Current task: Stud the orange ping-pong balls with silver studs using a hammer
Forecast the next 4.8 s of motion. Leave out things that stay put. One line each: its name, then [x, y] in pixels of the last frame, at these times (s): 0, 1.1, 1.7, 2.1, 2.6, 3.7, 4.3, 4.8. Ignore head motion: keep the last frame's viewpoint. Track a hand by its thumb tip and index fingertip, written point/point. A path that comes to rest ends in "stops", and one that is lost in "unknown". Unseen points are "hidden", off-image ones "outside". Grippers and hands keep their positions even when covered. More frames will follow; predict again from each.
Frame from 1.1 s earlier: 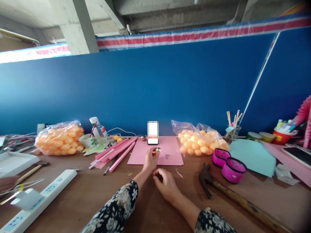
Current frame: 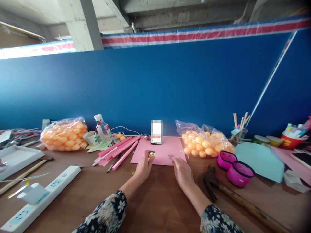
orange ping-pong ball with silver cap: [152, 154] [149, 157] [165, 162] stops
left hand: [153, 157]/[152, 153] [150, 158]/[150, 155] [167, 165]/[164, 157] [165, 164]/[163, 159] [165, 166]/[163, 159] [164, 165]/[163, 158] [161, 163]/[163, 158] [161, 162]/[163, 158]
right hand: [175, 163]/[171, 162] [178, 161]/[174, 161] [172, 164]/[170, 164] [170, 163]/[170, 164] [170, 163]/[169, 164] [168, 164]/[168, 168] stops

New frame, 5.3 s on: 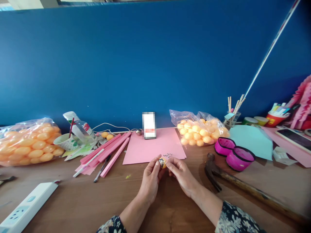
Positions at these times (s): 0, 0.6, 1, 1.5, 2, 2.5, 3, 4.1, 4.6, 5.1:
orange ping-pong ball with silver cap: [162, 163] [162, 163] [160, 160] [155, 160] [156, 157] [158, 157] [161, 161] stops
left hand: [159, 162]/[160, 155] [159, 162]/[160, 155] [161, 162]/[157, 153] [149, 156]/[155, 153] [153, 158]/[154, 154] [158, 160]/[155, 154] [161, 163]/[159, 154] [165, 166]/[160, 156] stops

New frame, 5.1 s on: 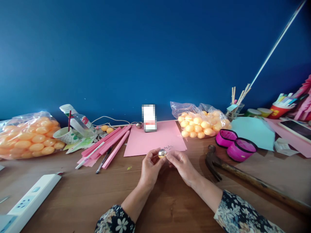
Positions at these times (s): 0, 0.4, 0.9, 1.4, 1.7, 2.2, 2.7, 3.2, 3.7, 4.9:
left hand: [166, 158]/[160, 150] [166, 157]/[160, 150] [166, 158]/[160, 150] [166, 158]/[160, 149] [166, 158]/[160, 149] [165, 159]/[160, 150] [165, 159]/[161, 151] [165, 159]/[161, 150] [164, 156]/[161, 149] [159, 153]/[157, 147]
right hand: [168, 155]/[166, 159] [168, 155]/[166, 159] [168, 155]/[167, 159] [167, 156]/[167, 159] [167, 156]/[166, 159] [166, 157]/[166, 160] [165, 156]/[166, 158] [165, 155]/[169, 154] [165, 156]/[167, 156] [181, 145]/[180, 145]

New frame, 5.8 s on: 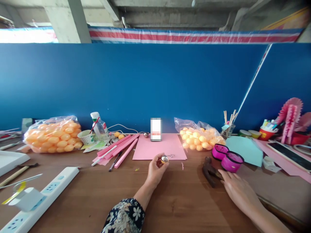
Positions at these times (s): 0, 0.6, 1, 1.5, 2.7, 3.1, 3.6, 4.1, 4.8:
orange ping-pong ball with silver cap: [165, 159] [168, 161] [167, 162] [169, 164] [169, 164] [168, 162] [169, 163] [169, 164] [168, 161]
claw hammer with wooden handle: [230, 183] [207, 184] [194, 181] [197, 182] [196, 181] [196, 181] [196, 180] [195, 180] [220, 178]
left hand: [168, 163]/[165, 154] [172, 166]/[168, 156] [173, 167]/[170, 157] [172, 168]/[171, 159] [173, 168]/[171, 161] [172, 166]/[170, 159] [174, 167]/[172, 159] [174, 167]/[172, 158] [172, 163]/[170, 158]
right hand: [225, 179]/[219, 172] [200, 180]/[195, 175] [187, 177]/[183, 168] [188, 172]/[186, 174] [187, 175]/[184, 169] [187, 174]/[185, 171] [188, 174]/[186, 175] [187, 175]/[186, 178] [214, 177]/[209, 171]

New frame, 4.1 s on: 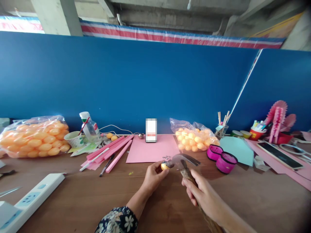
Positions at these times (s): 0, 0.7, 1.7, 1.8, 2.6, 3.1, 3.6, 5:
orange ping-pong ball with silver cap: [165, 166] [163, 164] [165, 164] [164, 164] [165, 165] [161, 161] [157, 159] [158, 161]
claw hammer with wooden handle: [194, 188] [218, 182] [221, 185] [227, 184] stops
left hand: [170, 169]/[168, 161] [167, 166]/[165, 160] [169, 168]/[166, 161] [169, 168]/[166, 161] [169, 168]/[166, 161] [164, 163]/[163, 159] [161, 161]/[159, 156] [162, 162]/[160, 157]
right hand: [184, 178]/[183, 181] [209, 179]/[205, 172] [202, 171]/[200, 165] [202, 170]/[199, 165] [198, 165]/[196, 160] [199, 165]/[196, 158] [174, 155]/[171, 155] [171, 155]/[170, 154]

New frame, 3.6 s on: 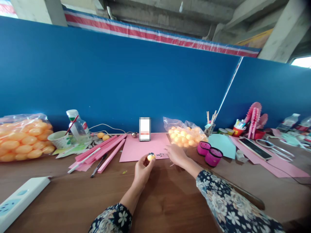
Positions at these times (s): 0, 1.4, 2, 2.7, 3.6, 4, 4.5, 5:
right hand: [167, 152]/[165, 153] [165, 153]/[164, 152] [165, 153]/[165, 154] [163, 153]/[163, 154] [165, 151]/[163, 152] [162, 153]/[161, 154] [162, 155]/[162, 156] [161, 155]/[160, 157]

